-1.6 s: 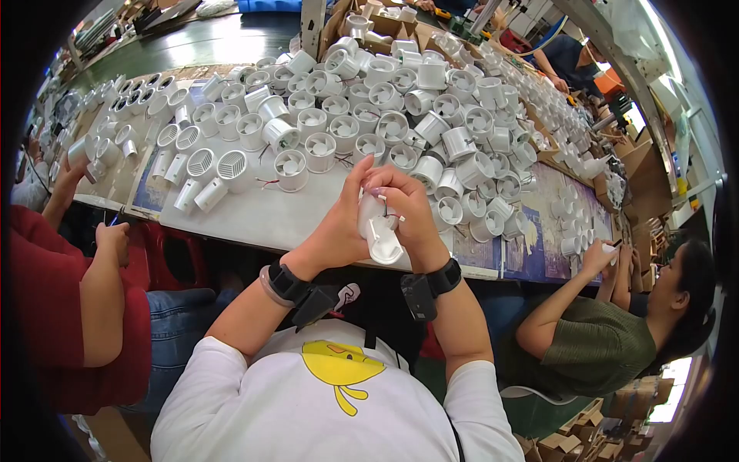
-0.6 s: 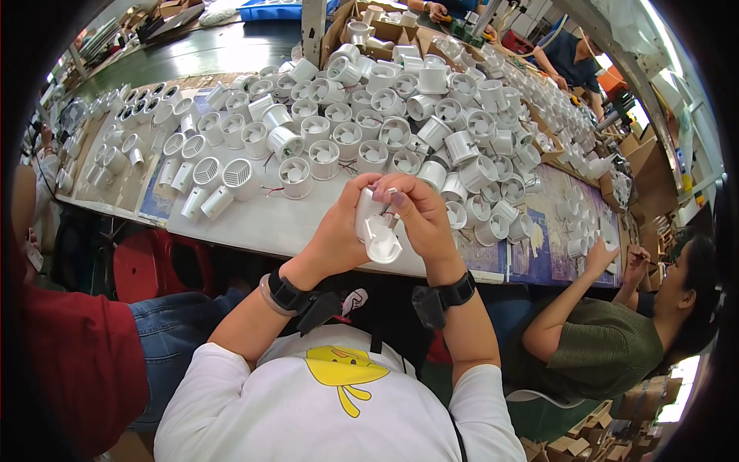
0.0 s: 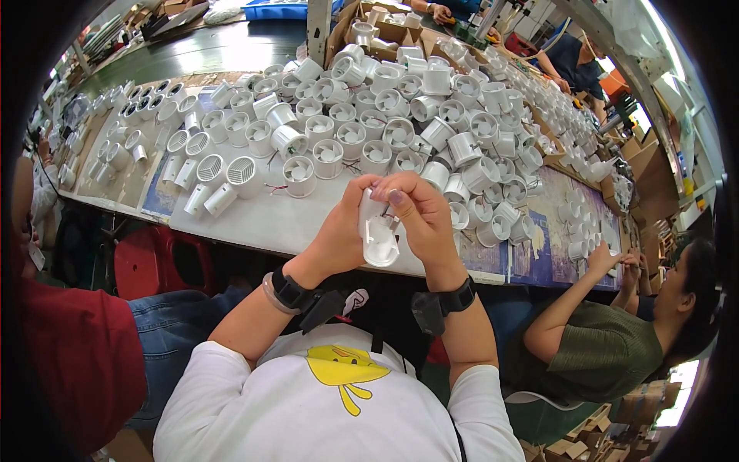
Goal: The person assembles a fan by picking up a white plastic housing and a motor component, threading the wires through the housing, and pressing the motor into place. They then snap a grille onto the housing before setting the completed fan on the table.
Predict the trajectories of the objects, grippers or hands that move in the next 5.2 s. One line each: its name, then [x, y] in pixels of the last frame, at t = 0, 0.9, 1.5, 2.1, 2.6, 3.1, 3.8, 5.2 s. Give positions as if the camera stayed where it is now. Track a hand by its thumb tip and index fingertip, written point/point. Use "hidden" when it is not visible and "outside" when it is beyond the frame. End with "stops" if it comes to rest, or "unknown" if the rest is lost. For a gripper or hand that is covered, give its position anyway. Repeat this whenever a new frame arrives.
white fan housing with motor and wires: [379, 223] [375, 220] [380, 219] [384, 220] [382, 217] [398, 218] [396, 210] [423, 193]
left hand: [397, 241]/[381, 179] [395, 242]/[377, 182] [397, 240]/[381, 181] [402, 243]/[386, 183] [406, 240]/[386, 184] [427, 231]/[405, 181] [415, 209]/[407, 180] [418, 217]/[406, 166]
right hand: [396, 193]/[382, 197] [384, 198]/[386, 193] [393, 201]/[395, 193] [395, 208]/[391, 195] [408, 199]/[402, 187] [432, 196]/[422, 179] [437, 197]/[427, 188] [456, 171]/[435, 161]

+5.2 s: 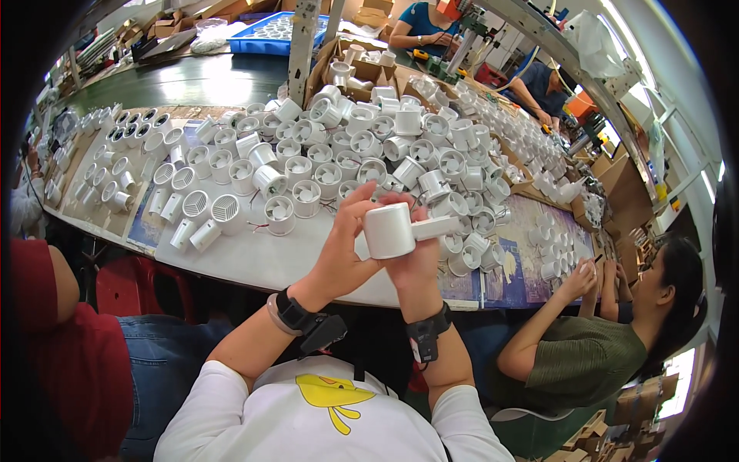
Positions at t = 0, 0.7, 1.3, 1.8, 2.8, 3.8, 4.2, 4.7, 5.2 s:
white fan housing with motor and wires: [395, 230] [368, 227] [360, 230] [381, 218] [361, 232] [371, 221] [383, 197] [294, 209] [133, 182]
left hand: [391, 252]/[378, 205] [360, 239]/[366, 198] [344, 221]/[353, 207] [370, 229]/[359, 191] [382, 237]/[365, 199] [391, 218]/[383, 198] [354, 257]/[345, 172] [285, 258]/[285, 214] [139, 206]/[125, 193]
right hand: [425, 208]/[406, 199] [359, 264]/[385, 197] [364, 231]/[372, 201] [417, 202]/[403, 194] [394, 212]/[381, 204] [409, 199]/[383, 182] [400, 184]/[394, 161] [305, 228]/[306, 181] [350, 250]/[344, 221]

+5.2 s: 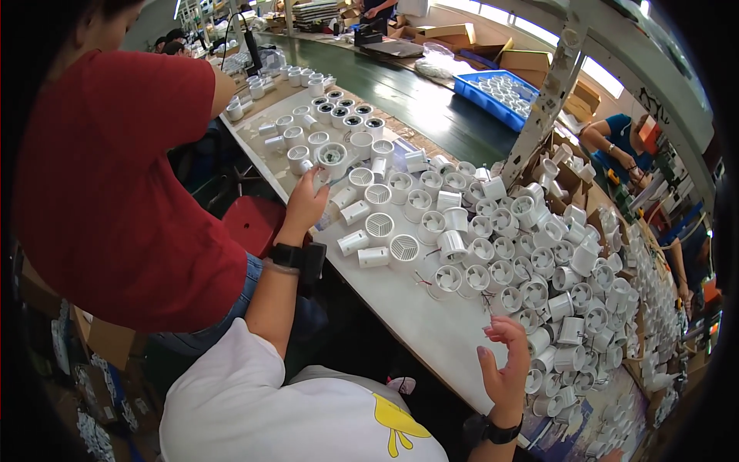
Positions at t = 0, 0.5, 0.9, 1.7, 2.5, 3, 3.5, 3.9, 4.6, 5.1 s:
white fan housing with grille and handle: [396, 252] [396, 252] [396, 252] [430, 259] [475, 333] [489, 313] [492, 302] [486, 300] [482, 303] [478, 298]
white round fan motor with wires: [446, 282] [446, 282] [446, 282] [491, 310] [512, 321] [518, 332] [498, 335] [473, 342] [465, 338] [460, 335]
left hand: [325, 185]/[316, 165] [326, 193]/[319, 178] [400, 261]/[408, 225] [427, 254]/[436, 235] [473, 332]/[497, 311] [482, 292]/[501, 298] [483, 282]/[500, 284] [475, 281]/[492, 273] [472, 286]/[487, 279] [469, 279]/[484, 278]
right hand: [483, 350]/[495, 327] [482, 357]/[493, 333] [478, 333]/[487, 312] [478, 324]/[497, 298] [508, 321]/[520, 311] [525, 324]/[530, 317] [508, 331]/[513, 326] [487, 329]/[491, 324] [476, 329]/[481, 319] [477, 327]/[480, 313]

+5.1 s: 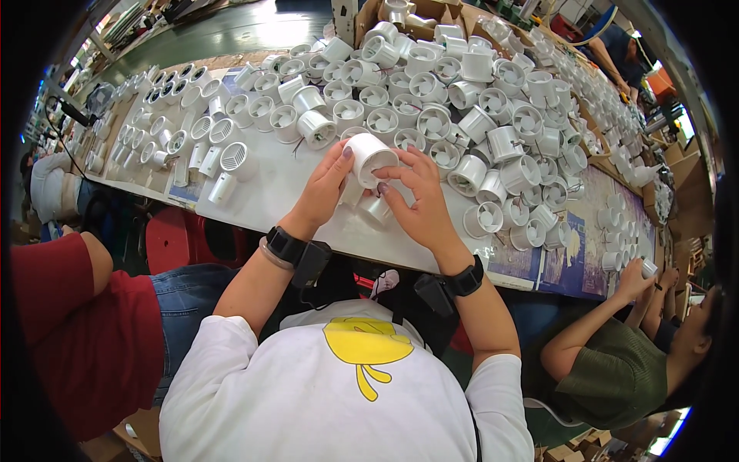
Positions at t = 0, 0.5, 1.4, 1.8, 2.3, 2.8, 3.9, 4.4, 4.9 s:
white fan housing with grille and handle: [369, 162] [368, 161] [379, 175] [384, 169] [382, 167] [384, 169] [377, 172] [377, 171] [377, 165]
white round fan motor with wires: [374, 209] [374, 209] [383, 220] [387, 214] [388, 214] [388, 216] [384, 215] [384, 215] [387, 207]
left hand: [345, 149]/[365, 138] [344, 147]/[366, 138] [357, 155]/[374, 151] [370, 179]/[375, 150] [373, 187]/[377, 150] [373, 187]/[377, 151] [365, 194]/[367, 150] [364, 191]/[366, 151] [364, 187]/[364, 145]
right hand: [386, 191]/[380, 176] [381, 188]/[377, 177] [382, 198]/[379, 189] [389, 197]/[388, 187] [392, 199]/[392, 189] [389, 200]/[389, 189] [386, 200]/[382, 192] [385, 203]/[377, 189] [395, 195]/[402, 163]

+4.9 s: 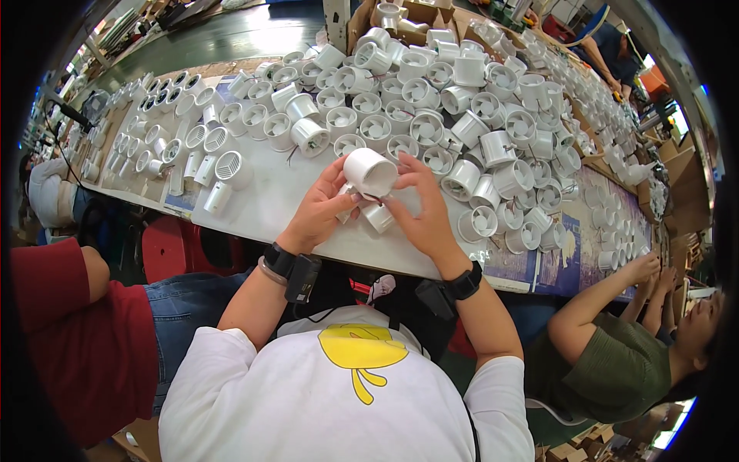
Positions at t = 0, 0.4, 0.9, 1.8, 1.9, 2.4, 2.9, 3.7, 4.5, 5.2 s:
white fan housing with grille and handle: [367, 173] [368, 162] [379, 178] [382, 206] [383, 207] [385, 211] [383, 215] [391, 215] stops
white round fan motor with wires: [379, 215] [411, 198] [402, 193] [400, 211] [402, 213] [403, 216] [410, 217] [414, 215] [408, 209] [404, 208]
left hand: [355, 196]/[354, 154] [359, 192]/[354, 147] [369, 198]/[387, 159] [376, 216]/[393, 195] [376, 217]/[394, 196] [380, 220]/[398, 200] [391, 229]/[384, 204] [383, 229]/[387, 218] [380, 224]/[378, 218] [377, 221]/[376, 217]
right hand: [386, 202]/[392, 170] [394, 209]/[405, 166] [400, 206]/[376, 164] [402, 222]/[371, 192] [402, 224]/[371, 194] [404, 238]/[377, 198] [413, 235]/[392, 195] [411, 232]/[390, 193] [408, 230]/[385, 192] [409, 218]/[387, 187]

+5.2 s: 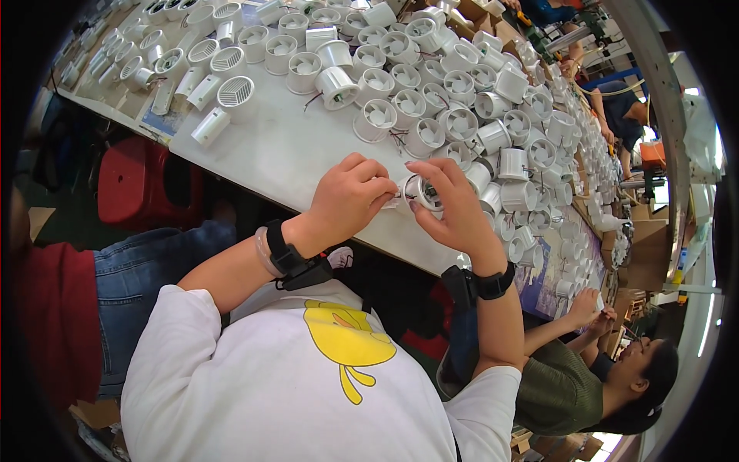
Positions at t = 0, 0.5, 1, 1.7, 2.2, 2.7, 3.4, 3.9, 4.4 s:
white fan housing with grille and handle: [401, 199] [403, 200] [396, 195] [403, 191] [395, 197] [433, 203] [431, 198] [431, 194] [417, 162]
white round fan motor with wires: [424, 193] [426, 192] [421, 189] [423, 186] [413, 192] [460, 184] hidden hidden [428, 140]
left hand: [387, 196]/[390, 193] [390, 200]/[395, 194] [384, 202]/[387, 195] [386, 200]/[388, 196] [376, 210]/[375, 203] [391, 176]/[410, 162] [433, 151]/[445, 145] [440, 152]/[436, 133] [425, 139]/[428, 119]
right hand: [423, 204]/[414, 167] [420, 203]/[413, 166] [418, 202]/[410, 162] [422, 207]/[407, 167] [400, 216]/[405, 162] [441, 220]/[439, 149] [454, 173]/[436, 145] [455, 171]/[438, 145] [481, 180]/[480, 150]

